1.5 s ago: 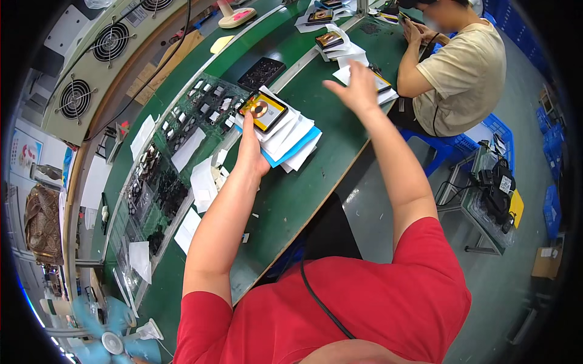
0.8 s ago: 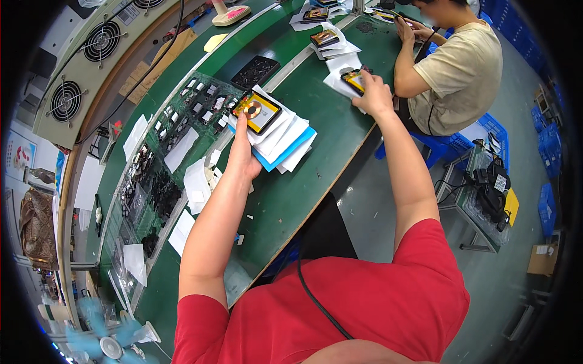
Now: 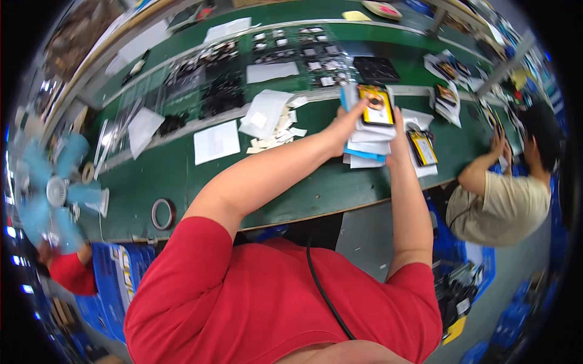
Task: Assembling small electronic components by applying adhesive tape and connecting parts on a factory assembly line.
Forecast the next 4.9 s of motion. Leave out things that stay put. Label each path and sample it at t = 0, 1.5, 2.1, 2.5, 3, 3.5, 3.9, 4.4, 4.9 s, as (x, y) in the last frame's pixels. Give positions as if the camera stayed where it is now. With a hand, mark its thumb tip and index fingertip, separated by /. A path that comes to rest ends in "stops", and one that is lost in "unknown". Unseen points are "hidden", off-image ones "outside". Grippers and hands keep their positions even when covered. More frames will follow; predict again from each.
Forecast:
stack of yellow battery modules with white and blue sheets: (372, 123) (120, 311) (112, 305) (118, 321) (125, 321) (135, 312) (129, 312) (137, 318) (131, 326)
left hand: (365, 98)/(358, 106) (127, 324)/(122, 311) (113, 320)/(112, 308) (117, 334)/(116, 324) (121, 328)/(122, 320) (129, 314)/(132, 315) (126, 303)/(124, 299) (151, 310)/(147, 308) (126, 305)/(116, 310)
right hand: (395, 106)/(373, 105) (132, 294)/(114, 271) (153, 264)/(133, 251) (154, 274)/(136, 265) (155, 282)/(139, 276) (156, 282)/(140, 276) (163, 276)/(148, 272) (175, 261)/(164, 260) (179, 263)/(168, 261)

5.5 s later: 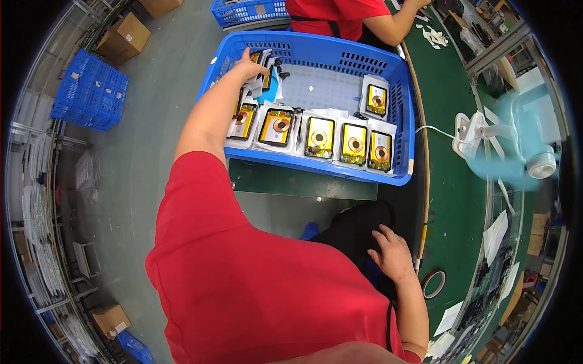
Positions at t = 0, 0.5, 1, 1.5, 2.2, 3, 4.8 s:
white protective sheet: hidden hidden hidden hidden hidden outside (426, 362)
left hand: (266, 73)/(245, 48) (243, 73)/(243, 46) (246, 80)/(238, 57) (292, 98)/(298, 85) (313, 104)/(305, 83) (291, 106)/(267, 100) (383, 324)/(407, 325)

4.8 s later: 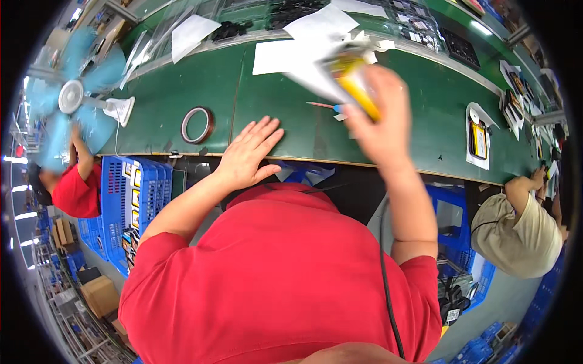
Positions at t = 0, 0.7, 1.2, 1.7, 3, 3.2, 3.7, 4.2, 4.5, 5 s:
black device housing with yellow-edged battery: (355, 84) (269, 123) (266, 123) (267, 124) (278, 113) (280, 112) (277, 112) (278, 113) (280, 113) (281, 106)
white protective sheet: (323, 80) (264, 125) (263, 142) (266, 145) (285, 125) stops
left hand: (276, 167)/(278, 131) (276, 148)/(263, 94) (247, 86)/(245, 101) (266, 117)/(266, 103) (277, 104)/(274, 95) (282, 102)/(280, 96) (272, 105)/(269, 99) (272, 115)/(270, 99) (272, 118)/(273, 102) (282, 123)/(277, 102)
right hand: (359, 107)/(379, 70) (291, 151)/(285, 115) (292, 136)/(294, 116) (286, 112)/(280, 103) (298, 107)/(294, 101) (299, 101)/(296, 97) (299, 102)/(293, 96) (297, 112)/(287, 101) (295, 108)/(286, 98) (298, 95)/(298, 88)

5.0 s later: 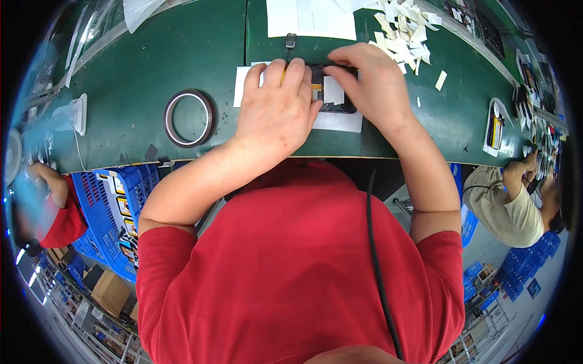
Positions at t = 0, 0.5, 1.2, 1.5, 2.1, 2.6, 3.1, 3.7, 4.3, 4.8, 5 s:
left hand: (312, 105)/(305, 76) (312, 105)/(309, 72) (314, 105)/(326, 72) (311, 102)/(329, 72) (308, 100)/(329, 71) (310, 101)/(327, 70) (311, 102)/(328, 71) (310, 102)/(329, 72) (312, 101)/(328, 70) (313, 103)/(312, 69) (315, 101)/(314, 68)
right hand: (335, 69)/(336, 60) (341, 76)/(342, 67) (340, 71)/(342, 69) (341, 70)/(345, 65) (345, 86)/(346, 70) (342, 91)/(341, 72) (344, 70)/(346, 64) (343, 68)/(345, 63) (347, 73)/(348, 69) stops

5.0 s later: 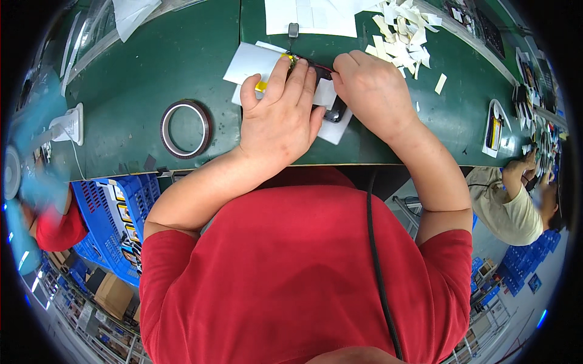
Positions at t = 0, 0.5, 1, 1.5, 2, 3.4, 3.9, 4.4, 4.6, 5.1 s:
black device housing with yellow-edged battery: (317, 88) (315, 81) (309, 75) (306, 68) (305, 74) hidden (309, 74) hidden hidden hidden
white protective sheet: (328, 127) (320, 130) (317, 128) (319, 127) (266, 77) stops
small white adhesive backing strip: (322, 92) (322, 92) (322, 92) (322, 92) (322, 92) hidden (356, 58) (347, 49) stops
left hand: (312, 108)/(310, 73) (311, 107)/(312, 72) (308, 103)/(318, 69) (309, 100)/(320, 70) (296, 126)/(300, 107) unknown
right hand: (346, 78)/(346, 74) (335, 83)/(343, 81) (339, 81)/(344, 78) (335, 72)/(343, 72) (330, 83)/(338, 80) (322, 101)/(323, 99) (366, 56)/(370, 55) (318, 88)/(320, 83) (323, 88)/(324, 85) (322, 95)/(321, 89)

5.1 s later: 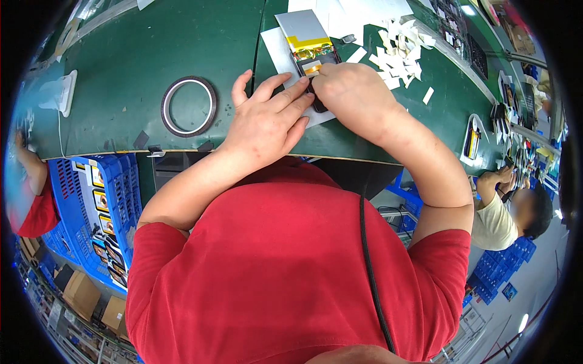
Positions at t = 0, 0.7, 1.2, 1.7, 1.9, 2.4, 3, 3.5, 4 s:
black device housing with yellow-edged battery: hidden (314, 63) (316, 63) (315, 63) (315, 63) (321, 72) (318, 68) (318, 68) (323, 74)
white protective sheet: (288, 66) (288, 66) (288, 66) (288, 66) (288, 66) (288, 66) (288, 66) (288, 66) (313, 91)
small white adhesive backing strip: hidden hidden hidden hidden hidden (377, 55) (359, 49) stops
right hand: (326, 93)/(325, 88) (324, 88)/(323, 85) (325, 86)/(328, 85) (326, 87)/(328, 85) (324, 89)/(323, 85) (380, 54)/(379, 49) (347, 111)/(350, 99) (343, 108)/(346, 88) (280, 41)/(295, 13)

